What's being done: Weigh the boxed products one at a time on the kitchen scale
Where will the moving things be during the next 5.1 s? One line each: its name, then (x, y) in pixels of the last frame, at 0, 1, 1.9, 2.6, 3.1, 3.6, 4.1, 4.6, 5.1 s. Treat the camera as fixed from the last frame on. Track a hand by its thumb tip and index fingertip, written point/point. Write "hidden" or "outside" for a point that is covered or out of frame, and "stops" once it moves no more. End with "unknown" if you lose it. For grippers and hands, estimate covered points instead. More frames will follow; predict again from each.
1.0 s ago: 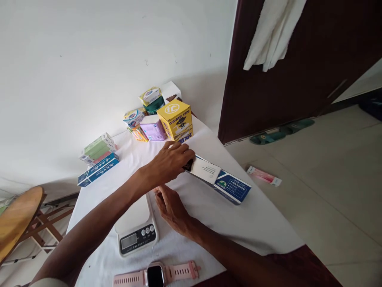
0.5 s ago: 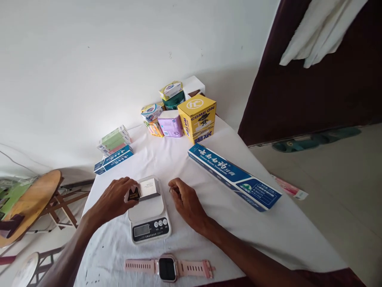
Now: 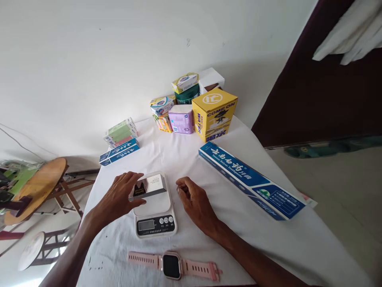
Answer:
black and white toothpaste box: (144, 187) (121, 145) (119, 148) stops
long blue toothpaste box: (248, 179) (248, 179) (248, 179) (140, 188) (140, 194) (128, 169) (116, 137) (112, 141) (112, 141)
left hand: (142, 198)/(145, 178) (120, 150)/(121, 143) (231, 171)/(242, 167) (137, 198)/(138, 183) (138, 208)/(142, 180) (128, 177)/(129, 163) (117, 143)/(117, 134) (158, 130)/(157, 111) (177, 121)/(186, 107)
right hand: (180, 188)/(176, 187) (176, 188)/(175, 187) (182, 190)/(181, 196) (184, 183)/(183, 179) (181, 188)/(179, 182) (181, 189)/(177, 185) (181, 187)/(177, 185) (183, 187)/(178, 185) (185, 188)/(180, 187)

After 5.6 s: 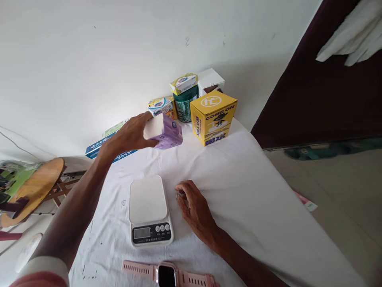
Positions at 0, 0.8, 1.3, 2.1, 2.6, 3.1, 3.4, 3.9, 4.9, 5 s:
purple tissue pack: (164, 132) (133, 192) (100, 178) (92, 175) stops
large yellow carton: (213, 117) (213, 117) (213, 117) (213, 117) (213, 117) (213, 117) (213, 117) (213, 118) (152, 191) (150, 193)
white kitchen scale: (150, 210) (150, 210) (150, 210) (150, 210) (161, 216) (171, 215) stops
left hand: (157, 141)/(155, 125) (133, 209)/(118, 168) (104, 186)/(86, 175) (113, 198)/(110, 188) (131, 204)/(133, 190) (145, 191)/(136, 175) (202, 141)/(180, 108) (216, 129)/(196, 105) (150, 221)/(127, 162) (151, 219)/(123, 155)
right hand: (181, 194)/(175, 193) (177, 196)/(174, 194) (176, 195)/(173, 194) (176, 194)/(173, 191) (179, 188)/(178, 184) (190, 179)/(186, 176) (199, 174)/(191, 176) (203, 172)/(193, 176) (200, 173)/(192, 175) (198, 173)/(191, 176)

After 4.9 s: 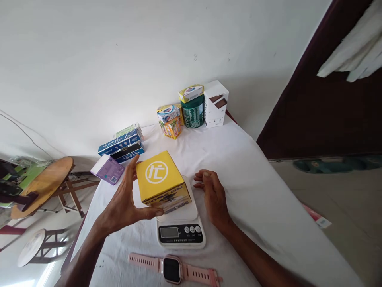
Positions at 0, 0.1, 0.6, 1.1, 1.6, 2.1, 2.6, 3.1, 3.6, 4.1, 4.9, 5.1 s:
large yellow carton: (162, 183) (161, 183) (151, 174) (121, 157) (124, 156) stops
blue and white soap box: (168, 112) (168, 112) (168, 112) (168, 112) (168, 112) (171, 111) (170, 113) (172, 181) (170, 205) (169, 204) (112, 144) (112, 143)
left hand: (160, 209)/(141, 156) (162, 206)/(139, 149) (145, 187)/(152, 146) (117, 162)/(122, 142) (130, 153)/(130, 128) (180, 122)/(165, 111) (171, 116)/(164, 112) (172, 193)/(166, 173) (172, 229)/(163, 187) (169, 219)/(168, 194) (116, 145)/(108, 138) (130, 139)/(118, 123)
right hand: (206, 172)/(198, 175) (204, 172)/(197, 175) (201, 173)/(195, 178) stops

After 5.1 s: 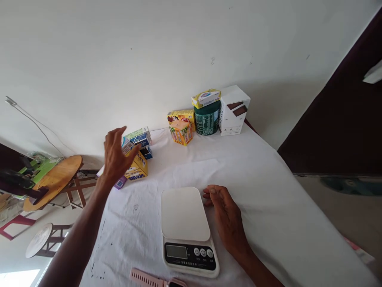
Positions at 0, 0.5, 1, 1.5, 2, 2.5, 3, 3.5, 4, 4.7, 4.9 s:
small orange package: (181, 132) (184, 132) (183, 137) (182, 147) (178, 207) (179, 209) (176, 208) (123, 195) (126, 186) stops
left hand: (139, 146)/(128, 128) (189, 129)/(180, 121) (186, 136)/(178, 125) (184, 149)/(174, 135) (182, 227)/(177, 184) (184, 242)/(172, 178) (186, 229)/(169, 183) (129, 196)/(112, 181) (131, 184)/(111, 177) (212, 107)/(201, 90) (211, 104)/(203, 96)
right hand: (213, 188)/(206, 192) (216, 187)/(208, 193) (215, 187)/(208, 194) (215, 188)/(208, 193) (216, 188)/(209, 191) (215, 188)/(208, 192) (212, 189)/(207, 192) (211, 189)/(206, 193) (214, 188)/(207, 195) (218, 188)/(211, 199) (219, 189)/(211, 200)

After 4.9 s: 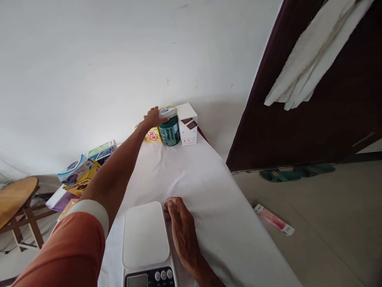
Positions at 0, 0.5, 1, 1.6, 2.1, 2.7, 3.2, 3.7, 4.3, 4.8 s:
yellow and white soap box: (167, 112) (145, 153) (145, 239) (128, 241) (68, 212) (67, 209) stops
tall white carton: (187, 124) (187, 124) (187, 124) (187, 124) (187, 124) (187, 124) (187, 124) (192, 128) (167, 160) (129, 176)
left hand: (168, 120)/(161, 112) (145, 164)/(138, 148) (145, 262)/(139, 229) (128, 261)/(122, 227) (62, 221)/(65, 198) (137, 190)/(131, 168) (206, 120)/(187, 107) (194, 126)/(188, 109) (159, 168)/(150, 146) (114, 192)/(101, 165)
right hand: (172, 202)/(168, 213) (176, 199)/(169, 206) (173, 201)/(168, 204) (169, 202)/(167, 204) (168, 203)/(166, 206) (169, 201)/(164, 207) (172, 199)/(169, 213) (172, 200)/(170, 213) (171, 201)/(165, 209) (171, 200)/(167, 205)

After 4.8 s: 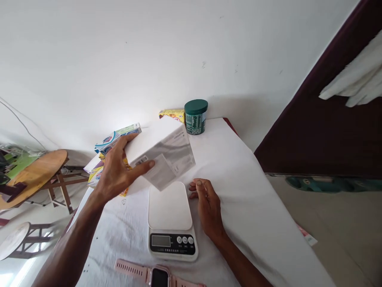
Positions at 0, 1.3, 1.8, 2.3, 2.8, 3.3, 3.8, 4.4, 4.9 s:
tall white carton: (162, 152) (82, 216) (87, 203) (82, 202) stops
green lidded jar: (196, 116) (196, 116) (196, 116) (196, 116) (199, 116) (200, 114) (160, 177) (153, 189) (133, 153)
left hand: (154, 161)/(141, 137) (65, 235)/(59, 207) (73, 215)/(73, 191) unknown

